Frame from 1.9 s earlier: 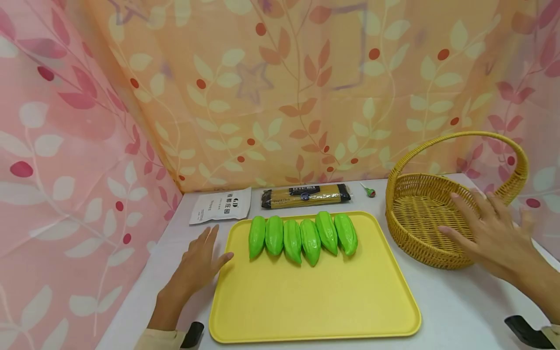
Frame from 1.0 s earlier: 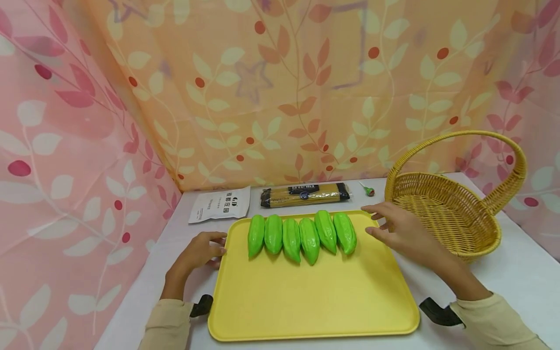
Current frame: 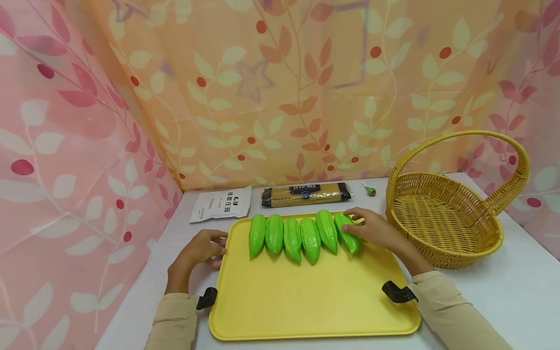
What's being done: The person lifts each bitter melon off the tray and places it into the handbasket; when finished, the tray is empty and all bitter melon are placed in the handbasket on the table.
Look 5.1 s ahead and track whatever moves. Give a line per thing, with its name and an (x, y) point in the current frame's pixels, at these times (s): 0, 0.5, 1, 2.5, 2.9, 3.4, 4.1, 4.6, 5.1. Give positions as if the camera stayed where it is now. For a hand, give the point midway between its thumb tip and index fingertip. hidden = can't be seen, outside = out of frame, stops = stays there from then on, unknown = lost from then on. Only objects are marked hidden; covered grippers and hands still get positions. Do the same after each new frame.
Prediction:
green bitter melon: (347, 233) (348, 233) (354, 235) (428, 204) (424, 196) (417, 196) (405, 207) stops
right hand: (342, 221) (343, 223) (351, 223) (431, 191) (429, 184) (421, 186) (407, 198) (409, 198) (419, 193)

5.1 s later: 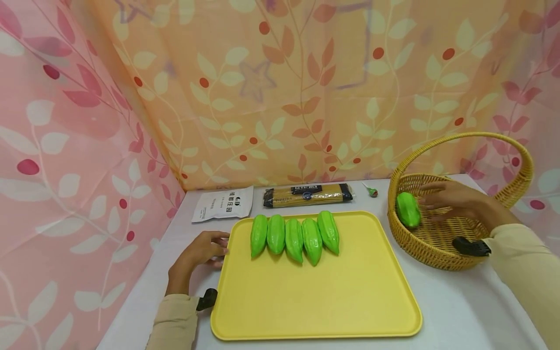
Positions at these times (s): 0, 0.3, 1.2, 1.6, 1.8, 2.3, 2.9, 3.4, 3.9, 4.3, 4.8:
green bitter melon: (329, 232) (329, 232) (329, 232) (329, 232) (329, 232) (329, 232) (329, 231) (330, 232) (336, 233) (350, 233) (390, 226)
right hand: (421, 194) (425, 192) (392, 209) (362, 219) (352, 221) (337, 223) (327, 223) (327, 223) (335, 223) (350, 221) (394, 212)

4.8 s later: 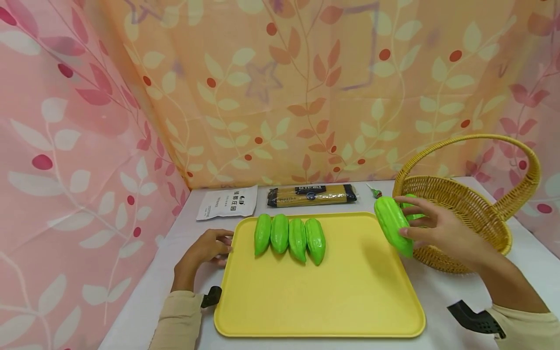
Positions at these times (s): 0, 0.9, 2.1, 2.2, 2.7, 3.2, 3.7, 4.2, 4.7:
green bitter melon: (394, 227) (442, 206) (438, 209) (436, 210) (433, 214) stops
right hand: (398, 213) (449, 194) (444, 200) (441, 201) (439, 205) (440, 201) (436, 195) (418, 201) (362, 211)

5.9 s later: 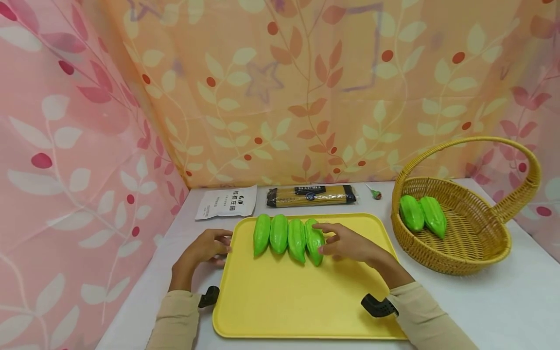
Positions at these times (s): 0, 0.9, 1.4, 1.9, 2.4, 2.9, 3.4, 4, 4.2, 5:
green bitter melon: (314, 241) (323, 257) (324, 257) (332, 246) (368, 221) (419, 209) (443, 208) (457, 204) (457, 206) (455, 213)
right hand: (313, 238) (316, 246) (318, 243) (327, 231) (368, 207) (423, 194) (447, 194) (460, 191) (459, 194) (458, 202)

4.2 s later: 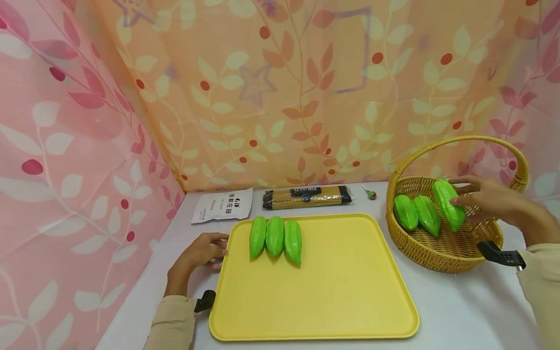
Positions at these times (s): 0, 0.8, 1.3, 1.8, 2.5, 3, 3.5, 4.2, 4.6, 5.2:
green bitter melon: (449, 204) (447, 211) (447, 217) stops
green bitter melon: (292, 242) (292, 242) (292, 242) (292, 242) (292, 242) (292, 242) (292, 242) (293, 242) (296, 248) (307, 252)
right hand: (451, 192) (450, 200) (453, 200) (448, 197) (403, 205) (342, 221) (312, 235) (292, 244) (292, 247) (300, 249)

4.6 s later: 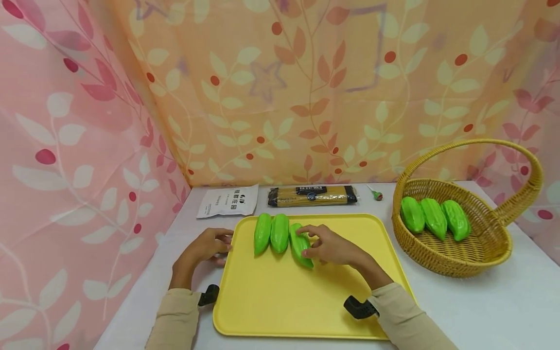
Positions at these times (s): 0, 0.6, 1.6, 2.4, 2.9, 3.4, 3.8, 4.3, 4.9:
green bitter melon: (301, 246) (312, 251) (368, 223) (432, 218) (432, 225) (428, 232) stops
right hand: (297, 245) (305, 247) (363, 210) (433, 202) (434, 215) (429, 222) (432, 216) (420, 203) (347, 212)

